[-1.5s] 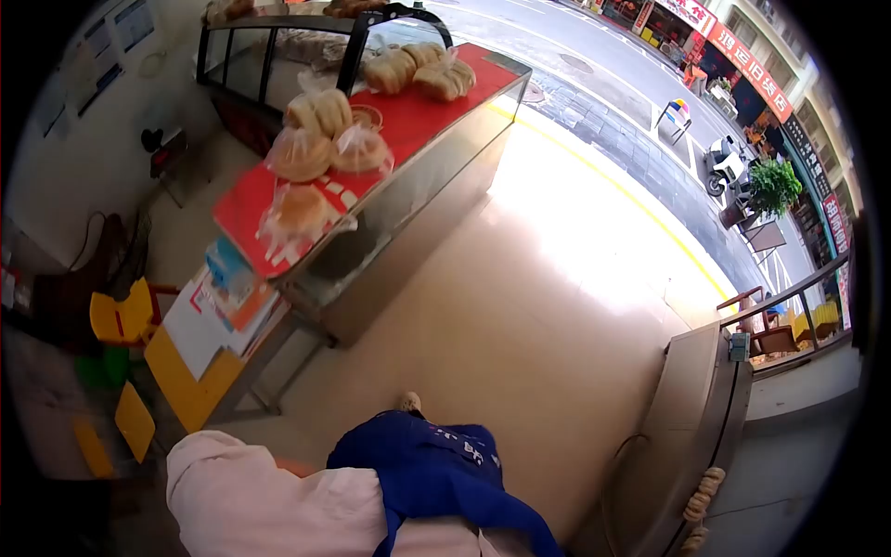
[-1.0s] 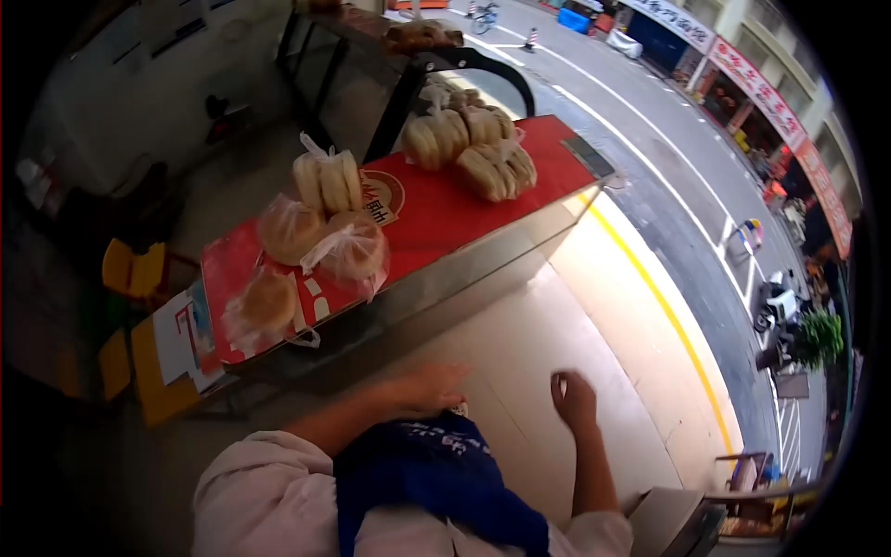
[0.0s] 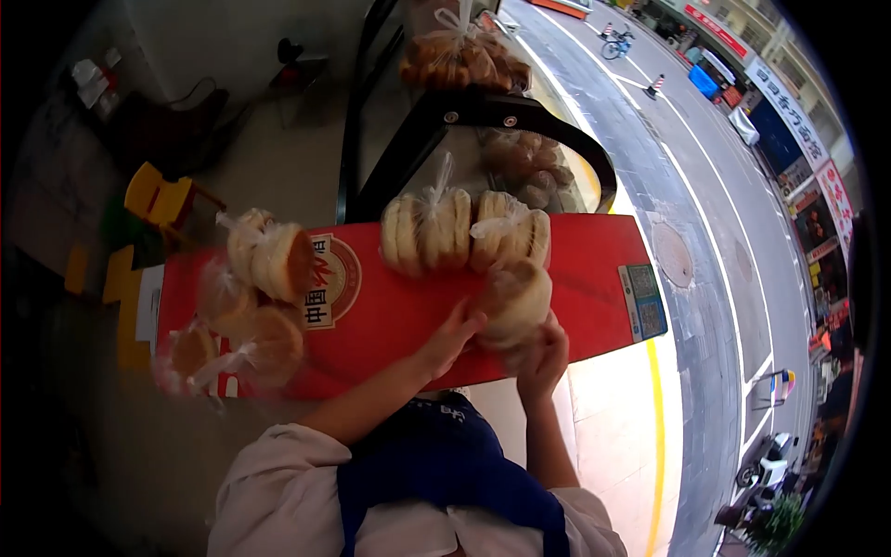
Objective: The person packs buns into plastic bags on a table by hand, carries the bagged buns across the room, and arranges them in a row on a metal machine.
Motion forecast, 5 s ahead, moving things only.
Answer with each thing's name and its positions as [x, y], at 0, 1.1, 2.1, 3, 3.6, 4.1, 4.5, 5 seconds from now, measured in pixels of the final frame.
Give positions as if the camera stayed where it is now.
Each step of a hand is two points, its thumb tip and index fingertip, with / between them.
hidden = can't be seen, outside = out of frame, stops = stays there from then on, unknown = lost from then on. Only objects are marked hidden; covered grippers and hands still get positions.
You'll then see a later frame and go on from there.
tied bag of stacked buns: [512, 302] [513, 328] [487, 321] [502, 320] [549, 319] [602, 86] [490, 2] [466, 10]
left hand: [482, 315]/[469, 303] [523, 346]/[489, 296] [495, 355]/[467, 297] [496, 331]/[481, 287] [535, 282]/[550, 290] [635, 157]/[623, 75] [470, 307]/[456, 272] [463, 291]/[430, 265]
right hand: [544, 336]/[544, 325] [582, 310]/[540, 286] [550, 321]/[524, 300] [562, 337]/[538, 291] [555, 359]/[564, 306] [611, 103]/[647, 88] [493, 17]/outside [516, 40]/[541, 11]

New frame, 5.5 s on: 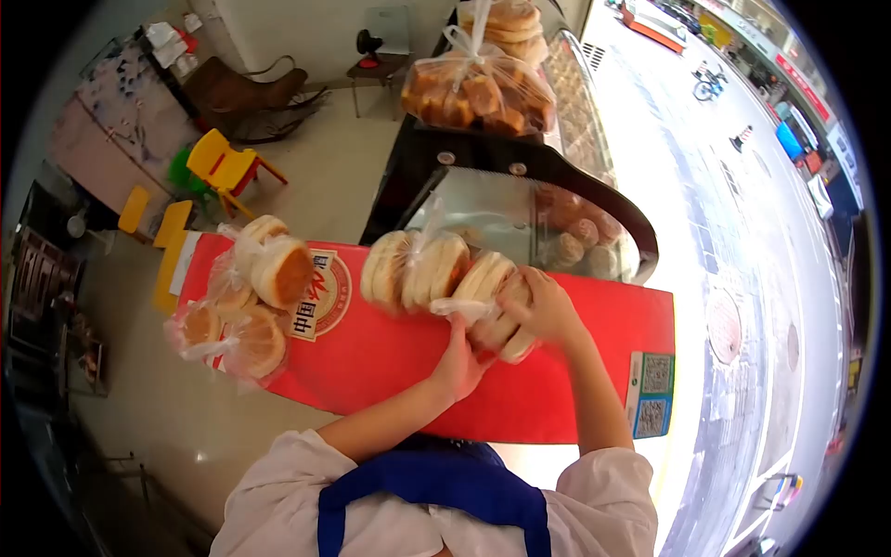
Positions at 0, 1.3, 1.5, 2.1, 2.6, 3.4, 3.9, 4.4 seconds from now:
tied bag of stacked buns: [497, 305] [466, 375] stops
tied bag of stacked buns: [273, 262] [273, 262] [273, 262] [270, 260] [330, 279] [555, 328] [569, 317] [571, 315]
left hand: [454, 311]/[488, 310] [425, 419]/[400, 337] [312, 337]/[279, 315] [242, 271]/[267, 272] [281, 282]/[303, 251] [543, 311]/[583, 300] [591, 307]/[587, 287] [486, 318]/[483, 279]
right hand: [504, 300]/[517, 273] [499, 410]/[525, 350] [513, 331]/[515, 304] [260, 249]/[277, 229] [311, 327]/[375, 273] [576, 354]/[576, 340] [606, 354]/[636, 338] [587, 359]/[636, 338]

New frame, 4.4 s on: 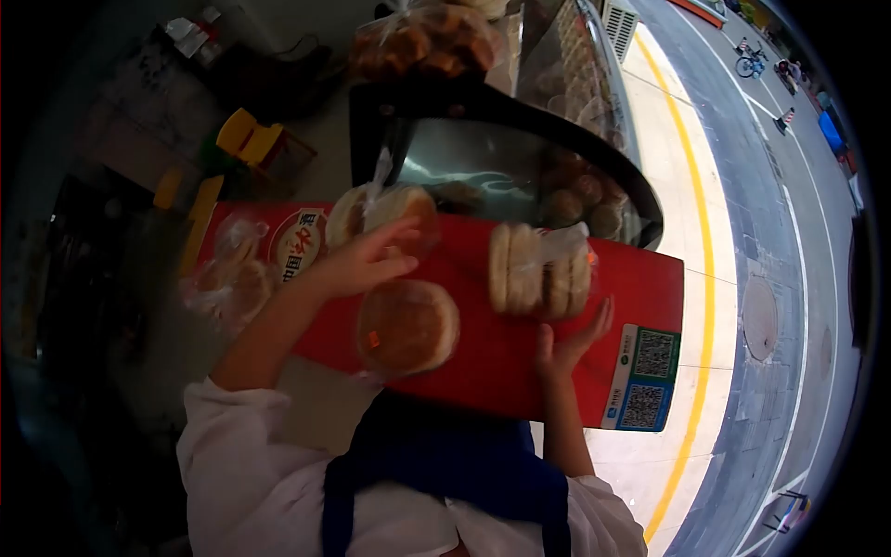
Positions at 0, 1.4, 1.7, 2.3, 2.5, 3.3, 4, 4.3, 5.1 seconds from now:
tied bag of stacked buns: [408, 329] [504, 361] [500, 363] stops
tied bag of stacked buns: [381, 220] [382, 224] [382, 224] [386, 221] [410, 222] [443, 238] stops
clear bag of browned buns with orange sticker: [244, 292] [244, 292] [244, 292] [244, 292] [244, 292] [244, 292] [244, 292] [226, 284] [216, 306]
single flat round bun: [206, 283] [206, 283] [206, 283] [206, 283] [206, 283] [206, 283] [214, 283] [207, 278] [188, 276]
thin clear plastic bag with orange sticker: [202, 286] [202, 286] [202, 286] [202, 286] [202, 286] [202, 286] [205, 286] [195, 277] [173, 279]
left hand: [407, 260]/[417, 223] [464, 383]/[474, 307] [465, 394]/[450, 311] [351, 227]/[351, 203] [370, 230]/[362, 207] [243, 290]/[226, 269] [204, 294]/[198, 298] [189, 281]/[198, 280] [176, 318]/[170, 302]
right hand: [545, 321]/[608, 302] [500, 406]/[488, 394] [504, 419]/[532, 405] [362, 278]/[399, 241] [373, 299]/[402, 268] [320, 343]/[318, 319] [274, 313]/[270, 304] [193, 289]/[194, 273] [191, 272]/[197, 264]

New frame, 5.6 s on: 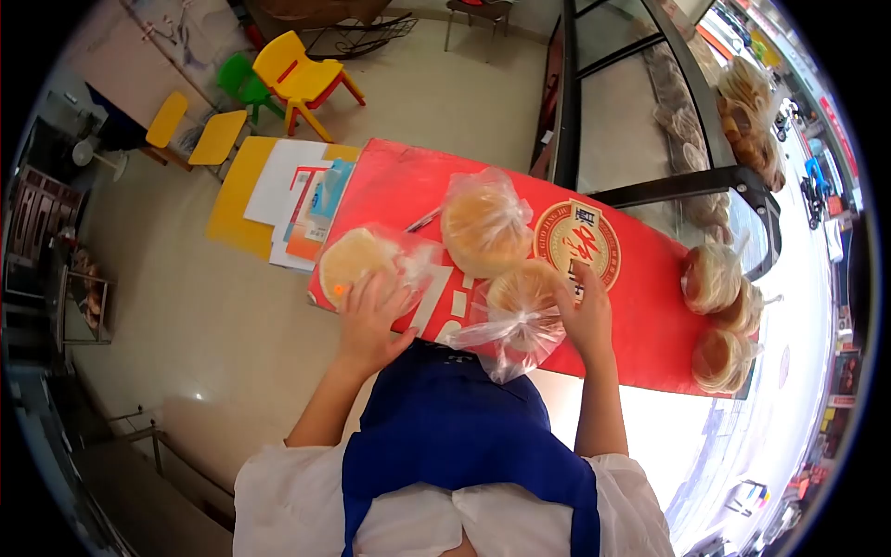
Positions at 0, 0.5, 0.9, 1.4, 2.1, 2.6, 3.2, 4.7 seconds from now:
knotted clear bag of buns: [486, 227] [486, 227] [486, 227] [495, 230] [530, 236] [576, 251] [569, 271] [494, 221]
clear bag of browned buns with orange sticker: [526, 305] [526, 307] [567, 309] [572, 311] [591, 316] [582, 341] hidden [577, 333]
left hand: [408, 322]/[409, 291] [502, 330]/[496, 291] [538, 327]/[540, 286] [492, 217]/[487, 204] [519, 222]/[534, 204] [569, 277]/[560, 237] [574, 314]/[551, 240] [569, 321]/[566, 312]
right hand: [564, 284]/[577, 265] [547, 331]/[569, 302] [589, 336]/[595, 312] [604, 336]/[618, 318] [601, 325]/[627, 300] [631, 291]/[597, 254] [586, 297]/[607, 264] [578, 332]/[583, 318]

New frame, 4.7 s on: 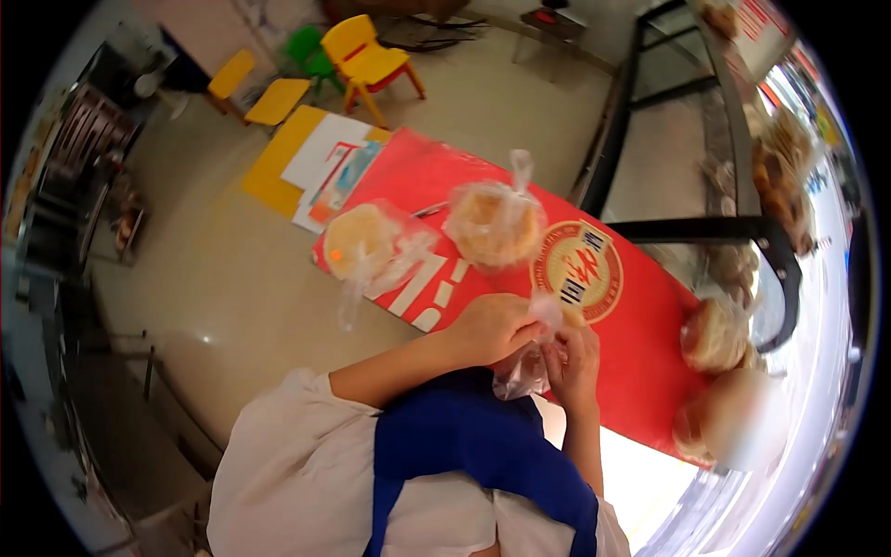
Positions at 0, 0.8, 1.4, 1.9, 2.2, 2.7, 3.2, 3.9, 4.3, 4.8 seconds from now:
clear bag of browned buns with orange sticker: [546, 348] [534, 326] [547, 315] stops
single flat round bun: [361, 242] [361, 242] [360, 234] [360, 251] [367, 263] [361, 258] [384, 280] [327, 238] [418, 250] [381, 274]
thin clear plastic bag with orange sticker: [377, 251] [377, 251] [372, 239] [371, 240] [377, 257] [377, 257] [383, 267] [391, 262] [433, 257] [439, 276]
left hand: [535, 331]/[536, 322] [497, 310]/[509, 297] [344, 259]/[354, 245] [345, 264]/[348, 255] [336, 262]/[341, 255] [329, 273]/[327, 268] [360, 283]/[356, 247] [332, 237]/[370, 209] [398, 240]/[409, 217] [408, 262]/[440, 231]
right hand: [547, 347]/[554, 334] [590, 318]/[591, 298] [367, 280]/[361, 274] [395, 232]/[394, 216] [419, 250]/[414, 236] [418, 258]/[418, 237] [391, 236]/[384, 235] [441, 340]/[453, 302] [595, 301]/[604, 280] [578, 308]/[591, 296]

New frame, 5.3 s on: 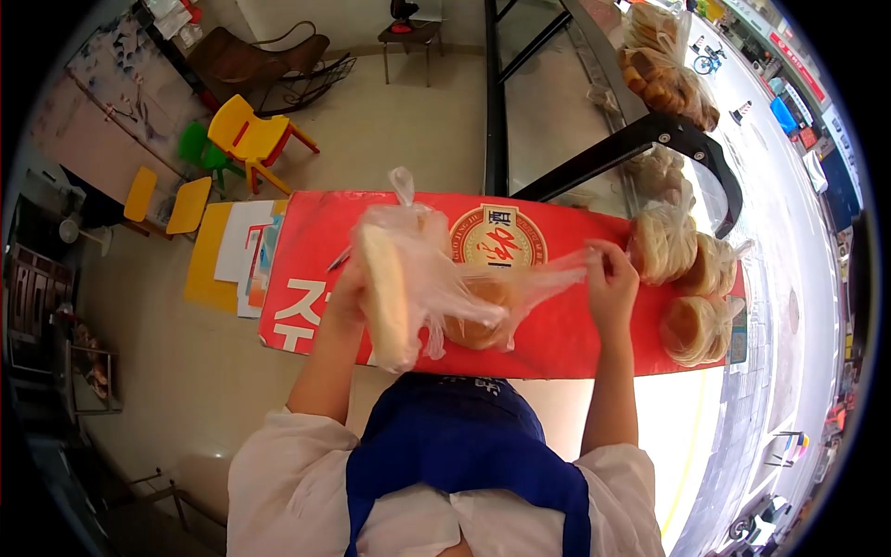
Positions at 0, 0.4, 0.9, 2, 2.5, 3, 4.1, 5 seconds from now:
clear bag of browned buns with orange sticker: [482, 309] [466, 313] [467, 322] [498, 337] [502, 329] [491, 334] [464, 337] [464, 337]
single flat round bun: [386, 295] [346, 288] [285, 219] [477, 309] [492, 297] [501, 314] hidden [505, 323]
thin clear plastic bag with orange sticker: [411, 285] [378, 278] [314, 229] [453, 310] [479, 296] [494, 293] [411, 271] [324, 283]
left hand: [371, 267]/[400, 242] [343, 245]/[373, 225] [259, 225]/[286, 197] [461, 341]/[466, 330] [483, 339]/[478, 328] [448, 341]/[448, 338] [351, 274]/[373, 262] [361, 334]/[361, 324]
right hand: [593, 256]/[590, 246] [553, 287]/[563, 255] [441, 364]/[436, 322] [544, 335]/[546, 270] [555, 303]/[555, 278] [542, 305]/[542, 286] [468, 328]/[453, 317] [511, 302]/[513, 297]

